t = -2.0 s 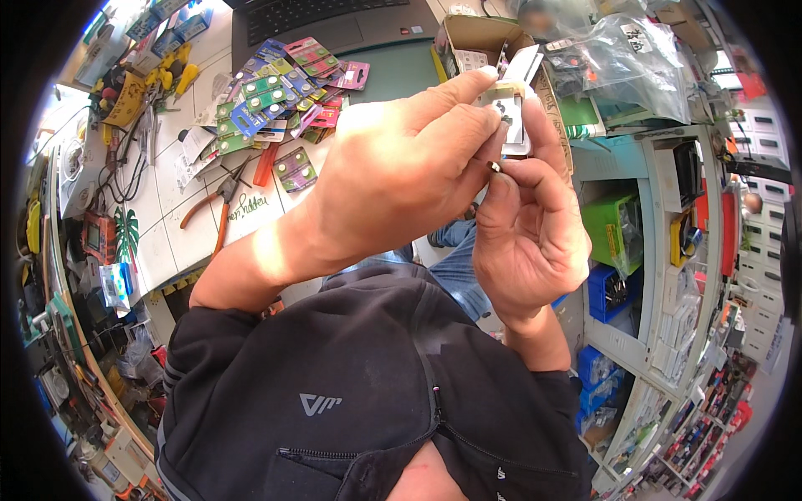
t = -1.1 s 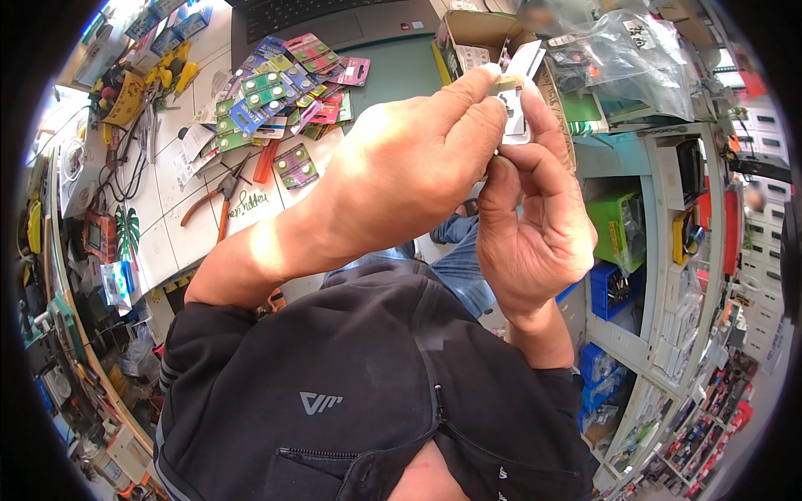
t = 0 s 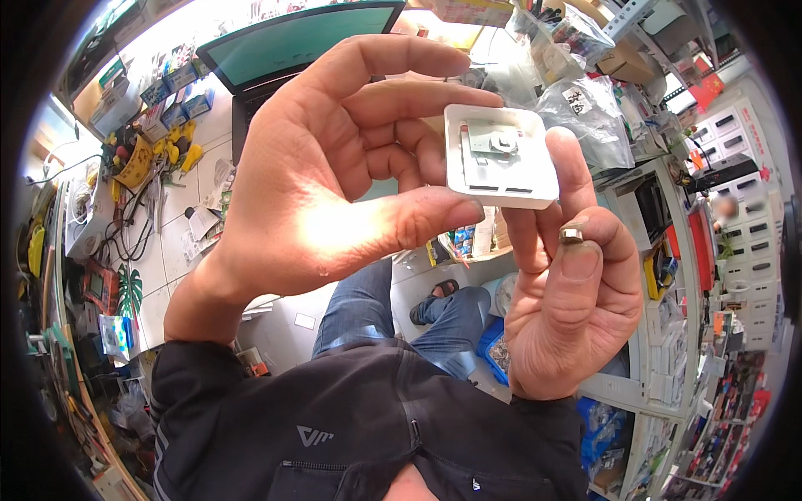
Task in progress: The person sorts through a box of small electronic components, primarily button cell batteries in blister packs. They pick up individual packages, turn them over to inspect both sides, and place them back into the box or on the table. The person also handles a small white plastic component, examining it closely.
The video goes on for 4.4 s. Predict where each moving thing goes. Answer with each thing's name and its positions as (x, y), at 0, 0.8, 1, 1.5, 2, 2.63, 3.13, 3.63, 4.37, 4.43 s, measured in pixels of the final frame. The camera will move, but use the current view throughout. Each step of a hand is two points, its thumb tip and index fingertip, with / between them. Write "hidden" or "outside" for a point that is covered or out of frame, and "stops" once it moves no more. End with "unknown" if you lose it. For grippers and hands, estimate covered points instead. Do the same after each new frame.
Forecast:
small white square plastic device: (500, 154) (494, 162) (495, 162) (470, 148) (454, 143) (451, 135) (445, 153) (432, 163) (416, 174) (417, 175)
silver button cell battery: (571, 234) (558, 260) (555, 254) (522, 158) (494, 158) (469, 137) (464, 144) (450, 151) (432, 169) (433, 170)
left hand: (476, 226)/(448, 50) (470, 213)/(462, 54) (467, 216)/(459, 55) (468, 209)/(449, 64) (467, 213)/(449, 70) (450, 201)/(438, 75) (432, 203)/(441, 110) (406, 198)/(437, 114) (408, 206)/(422, 127) (409, 206)/(422, 131)
right hand: (589, 259)/(566, 211) (574, 287)/(557, 237) (566, 276)/(553, 231) (528, 163)/(518, 148) (511, 157)/(493, 144) (474, 144)/(467, 131) (467, 148)/(483, 124) (463, 162)/(470, 141) (443, 188)/(446, 165) (442, 188)/(445, 167)

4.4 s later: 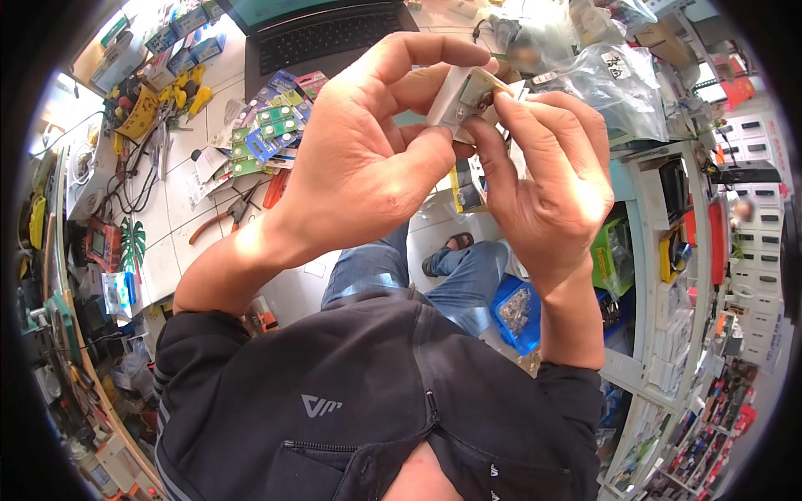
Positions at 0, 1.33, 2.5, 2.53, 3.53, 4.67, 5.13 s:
small white square plastic device: (469, 100) (460, 113) (443, 119) (443, 118) (442, 120) (398, 171) (398, 188)
silver button cell battery: (485, 99) (474, 112) hidden hidden hidden hidden (400, 186)
left hand: (461, 131)/(480, 52) (458, 139)/(472, 60) (424, 106)/(477, 100) (425, 108)/(474, 102) (447, 138)/(451, 88) (407, 189)/(406, 129) (400, 199)/(386, 151)
right hand: (492, 121)/(502, 96) (468, 136)/(487, 110) (444, 143)/(464, 97) (444, 144)/(464, 98) (454, 156)/(473, 119) (410, 198)/(415, 166) (430, 175)/(407, 196)

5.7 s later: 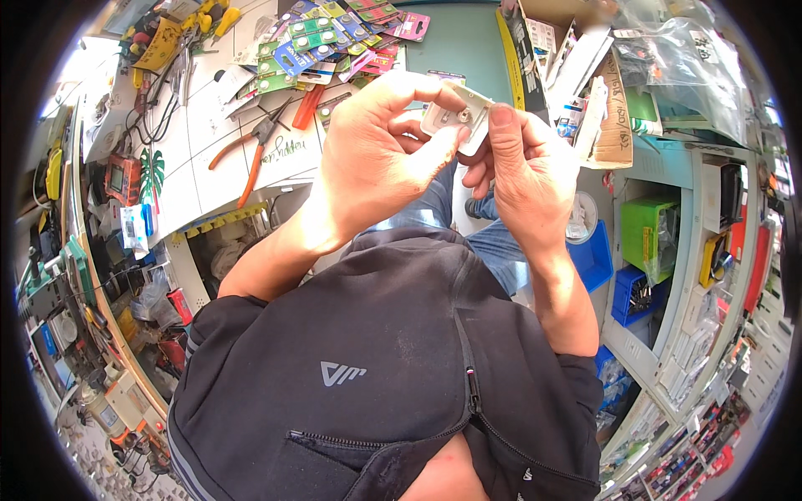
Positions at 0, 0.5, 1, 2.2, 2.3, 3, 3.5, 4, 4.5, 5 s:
small white square plastic device: (459, 116) (456, 117) (452, 122) (445, 129) (446, 133) (452, 134) (455, 139) (451, 143) stops
silver button cell battery: (464, 116) (461, 114) (456, 122) (453, 130) (456, 134) (462, 137) (465, 142) stops
left hand: (453, 135)/(455, 98) (452, 128)/(451, 97) (442, 136)/(453, 107) (447, 141)/(441, 85) (445, 145)/(446, 90) (450, 144)/(459, 89) (454, 149)/(463, 93) stops
right hand: (495, 110)/(469, 121) (487, 110)/(467, 121) (486, 105)/(459, 140) (474, 120)/(476, 101) (471, 127)/(473, 110) (477, 133)/(474, 124) (479, 139)/(477, 125) (477, 139)/(477, 126) (477, 139)/(476, 129) (473, 147)/(478, 127)

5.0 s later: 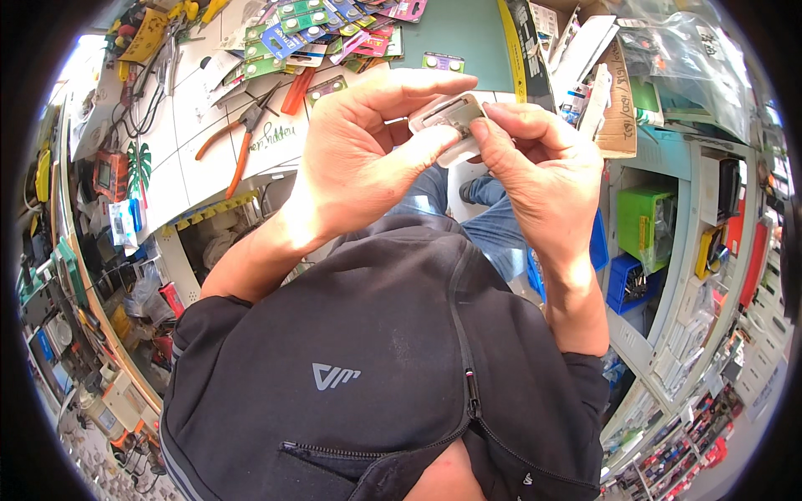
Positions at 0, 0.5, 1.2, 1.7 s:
small white square plastic device: (449, 128) (449, 115) (386, 157) (270, 212)
silver button cell battery: (462, 129) (459, 116) (331, 177) (271, 215)
left hand: (451, 139)/(460, 77) (448, 128)/(448, 60) (382, 161)/(389, 124) (256, 221)/(272, 174)
right hand: (475, 132)/(480, 111) (478, 129)/(486, 91) (437, 105)/(437, 76) (280, 126)/(275, 120)

